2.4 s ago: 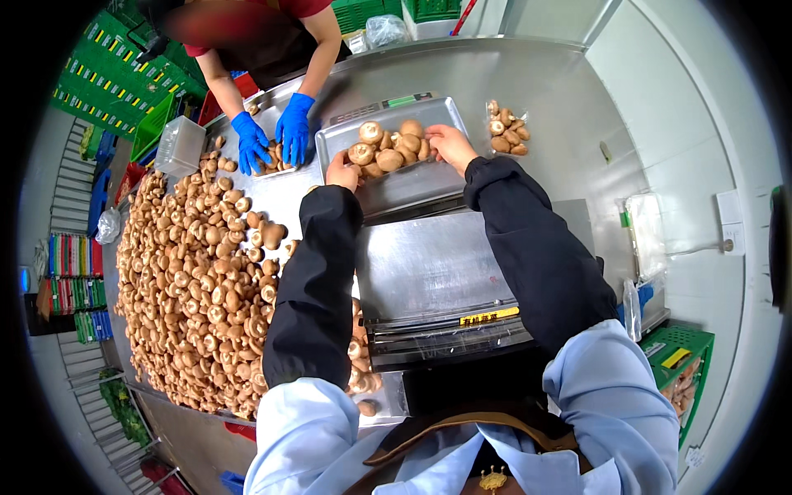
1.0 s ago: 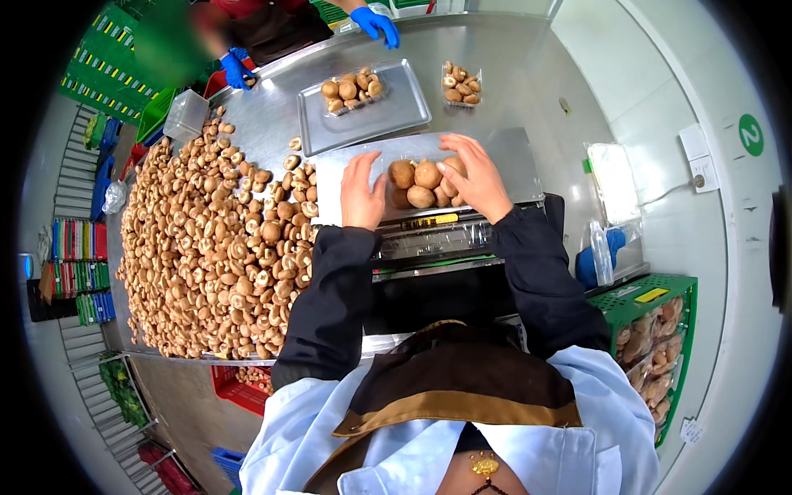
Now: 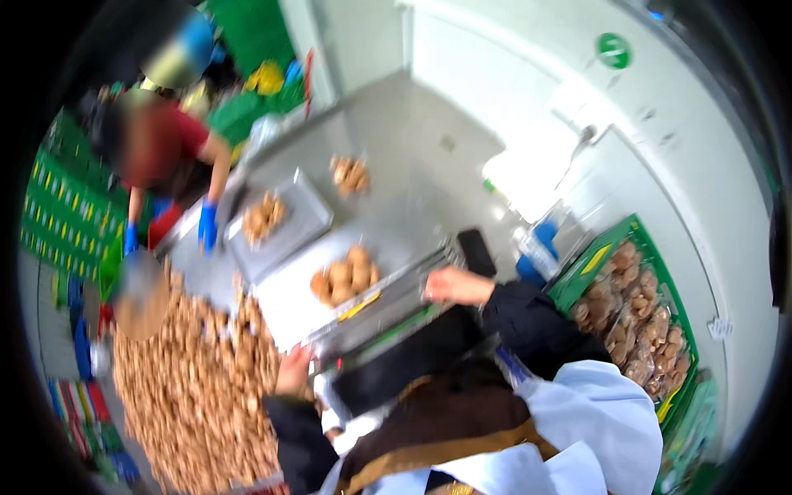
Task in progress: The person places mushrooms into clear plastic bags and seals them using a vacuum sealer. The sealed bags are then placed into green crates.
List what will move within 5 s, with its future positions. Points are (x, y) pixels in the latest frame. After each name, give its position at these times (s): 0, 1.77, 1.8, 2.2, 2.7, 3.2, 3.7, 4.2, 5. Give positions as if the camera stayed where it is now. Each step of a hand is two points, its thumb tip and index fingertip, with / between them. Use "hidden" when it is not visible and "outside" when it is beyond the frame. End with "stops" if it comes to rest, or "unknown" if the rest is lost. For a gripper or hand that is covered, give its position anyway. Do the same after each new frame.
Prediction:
clear tray of mushrooms: (345, 277) (412, 360) (412, 363) (426, 375) (490, 456) (613, 422) (617, 403) (644, 398) hidden
clear tray of mushrooms: (262, 219) (262, 219) (262, 219) (262, 219) (262, 219) (262, 219) (262, 219) (262, 219) (361, 262)
left hand: (309, 349)/(313, 348) (362, 370)/(356, 370) (361, 370)/(354, 370) (384, 352)/(386, 336) (524, 437)/(548, 402) (629, 388)/(643, 388) (617, 398)/(632, 391) (566, 365)/(587, 339) (356, 272)/(345, 253)
right hand: (428, 293)/(430, 296) (455, 334)/(459, 329) (457, 335)/(462, 330) (470, 355)/(474, 353) (482, 419)/(479, 420) (650, 426)/(652, 406) (647, 403)/(652, 399) (650, 394)/(664, 375) (382, 254)/(379, 246)

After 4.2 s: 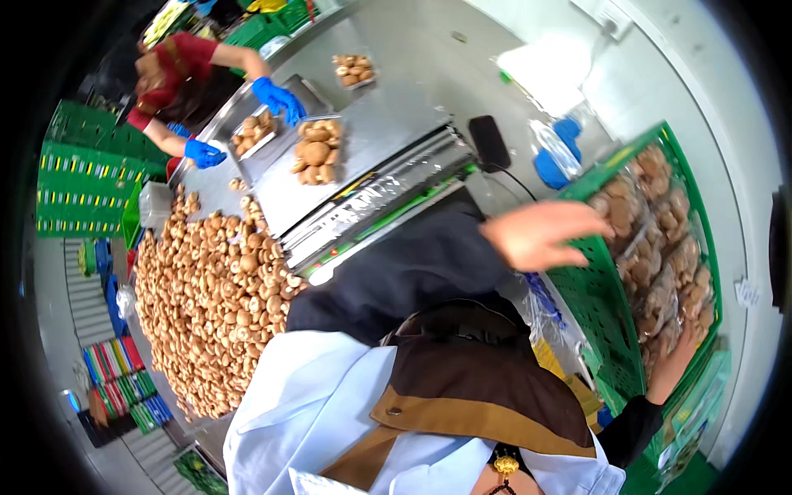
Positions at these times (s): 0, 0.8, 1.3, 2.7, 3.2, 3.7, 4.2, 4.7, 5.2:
clear tray of mushrooms: (665, 340) hidden hidden hidden hidden hidden (647, 326) (647, 326) (635, 330)
clear tray of mushrooms: (318, 151) (351, 146) (348, 159) (381, 221) (412, 252) (433, 273) (476, 369) (585, 346) (648, 366)
clear plastic wrapping film: (384, 192) (384, 192) (373, 208) (377, 203) (381, 194) (381, 194) (381, 194) hidden hidden
left hand: (580, 263)/(605, 232) (351, 154)/(338, 137) (304, 241)/(299, 253) (321, 204)/(355, 215) (356, 256)/(352, 259) (375, 250)/(372, 235) (493, 342)/(517, 310) (609, 353)/(622, 343) (645, 360)/(655, 360)
right hand: (672, 336)/(689, 317) (380, 136)/(377, 129) (442, 158)/(455, 150) (383, 166)/(397, 190) (446, 213)/(449, 210) (501, 248)/(504, 246) (474, 328)/(465, 317) (633, 380)/(641, 347) (673, 386)/(675, 381)

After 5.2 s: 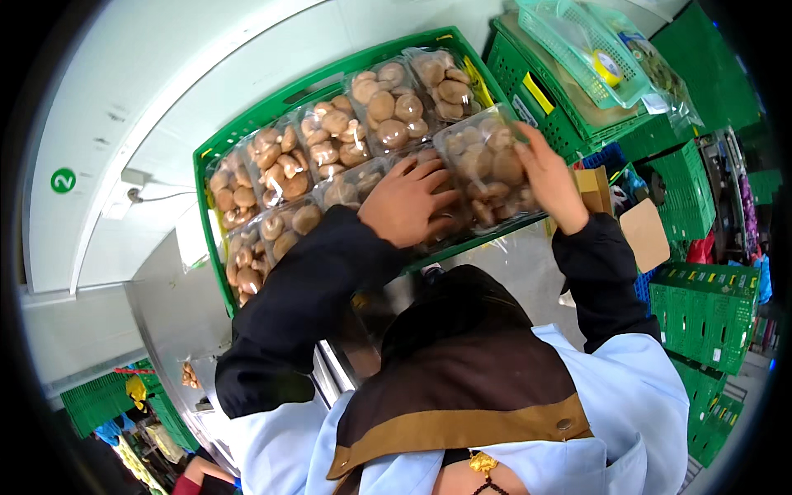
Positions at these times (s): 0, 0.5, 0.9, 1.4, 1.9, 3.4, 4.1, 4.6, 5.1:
clear tray of mushrooms: (433, 192) (436, 197) (426, 221) stops
clear tray of mushrooms: (491, 167) (482, 171) (483, 197) stops
green plastic crate of packed mushrooms: (365, 171) (365, 171) (362, 178) (390, 181) (574, 334) (638, 471) (634, 439) (640, 438) (636, 448)
left hand: (450, 219)/(458, 194) (431, 231)/(446, 194) (207, 246)/(200, 239) (305, 191)/(301, 181) (512, 255)/(503, 239) (668, 436)/(665, 434) (656, 416)/(652, 411) (660, 414)/(662, 407) (635, 426)/(632, 422)
right hand: (519, 147)/(520, 131) (467, 193)/(455, 149) (498, 113)/(509, 112) (529, 170)/(532, 172) (645, 401)/(641, 396) outside (606, 461)/(603, 461) (617, 449)/(613, 449) (627, 455)/(627, 453)

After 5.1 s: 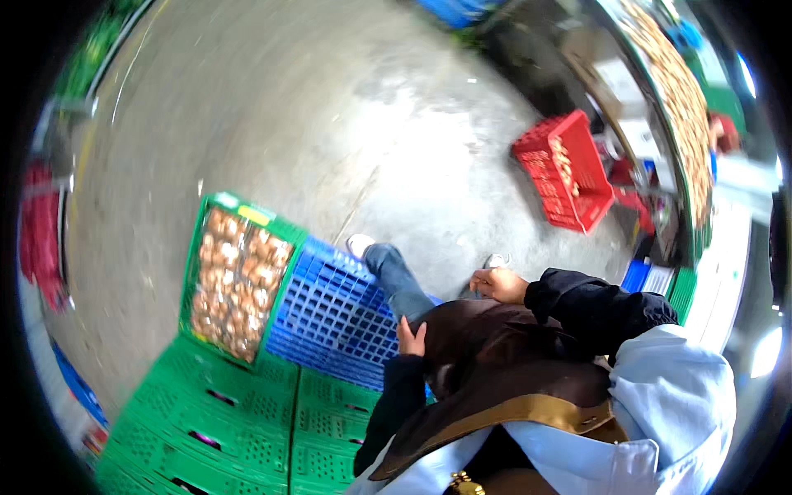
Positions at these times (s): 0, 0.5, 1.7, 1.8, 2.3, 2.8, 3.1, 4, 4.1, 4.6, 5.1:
green folding plastic crate: hidden (674, 301) (674, 301) (674, 301) (675, 301) (687, 308) (679, 304) (691, 305) (701, 287) stops
left hand: (425, 324)/(404, 315) (419, 295)/(409, 300) (672, 277)/(672, 274) (676, 278)/(674, 276) (687, 293)/(687, 294) (695, 304)/(692, 303) (681, 294)/(680, 293) (701, 281)/(702, 283) (703, 279)/(705, 281) (704, 194)/(703, 188) (700, 202)/(699, 196)
right hand: (480, 288)/(476, 288) (603, 310)/(601, 305) (665, 312)/(664, 312) (676, 310)/(677, 310) (681, 306)/(680, 309) (688, 321)/(691, 318) (684, 323)/(688, 323) (682, 332)/(683, 334) (691, 318)/(690, 319) (711, 229)/(711, 225) (703, 219)/(702, 216)

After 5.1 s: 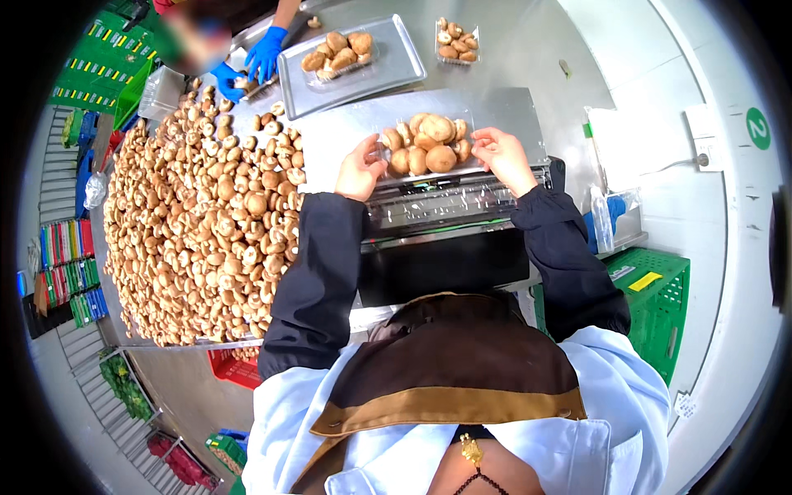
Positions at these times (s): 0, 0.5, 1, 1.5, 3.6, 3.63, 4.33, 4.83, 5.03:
clear tray of mushrooms: (424, 145) (430, 143) (430, 143) (431, 152) (575, 395) (575, 387) (626, 301) hidden hidden
clear tray of mushrooms: (337, 56) (337, 56) (337, 56) (337, 56) (337, 56) (337, 56) (396, 113) (438, 143) (447, 144)
clear plastic wrapping film: (439, 202) (439, 206) (450, 140) (428, 169) (444, 202) stops
left hand: (383, 162)/(378, 136) (372, 213)/(357, 217) (268, 104)/(286, 113) (393, 125)/(392, 142) (576, 389)/(588, 390) (576, 384)/(587, 381) (392, 146)/(378, 127) (437, 149)/(429, 115) (439, 150)/(432, 116)
right hand: (474, 150)/(472, 137) (505, 189)/(518, 193) (575, 96)/(566, 106) (456, 120)/(450, 127) (597, 395)/(607, 362) (600, 388)/(610, 354) (654, 290)/(658, 291) (457, 158)/(454, 118) (457, 154)/(462, 120)

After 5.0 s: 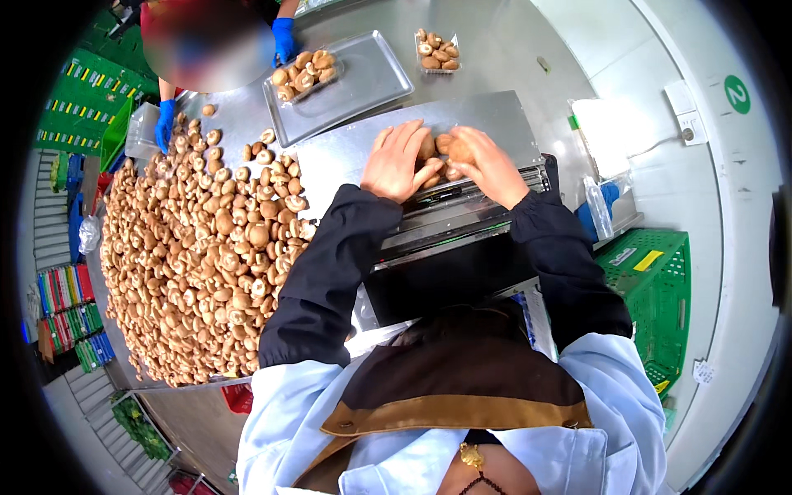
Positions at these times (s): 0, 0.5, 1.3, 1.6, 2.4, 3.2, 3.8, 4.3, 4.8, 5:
clear tray of mushrooms: (442, 156) (423, 157) (423, 157) (423, 157) (431, 181) (456, 274) (478, 295) (546, 400) (653, 323) (611, 306)
clear plastic wrapping film: (445, 219) (445, 219) (449, 227) (463, 201) (434, 196) (448, 210) stops
left hand: (437, 163)/(425, 131) (318, 184)/(312, 176) (351, 249)/(352, 256) (278, 231)/(293, 231) (392, 163)/(394, 177) (402, 276)/(393, 271) (460, 262)/(470, 242) (577, 383)/(591, 359) (583, 314)/(587, 312) (565, 283)/(570, 280)
right hand: (455, 165)/(455, 131) (524, 167)/(529, 145) (536, 192)/(536, 201) (602, 146)/(593, 156) (462, 146)/(458, 155) (503, 256)/(502, 253) (502, 286)/(506, 286) (550, 361)/(542, 356) (667, 328)/(660, 312) (629, 304)/(617, 300)

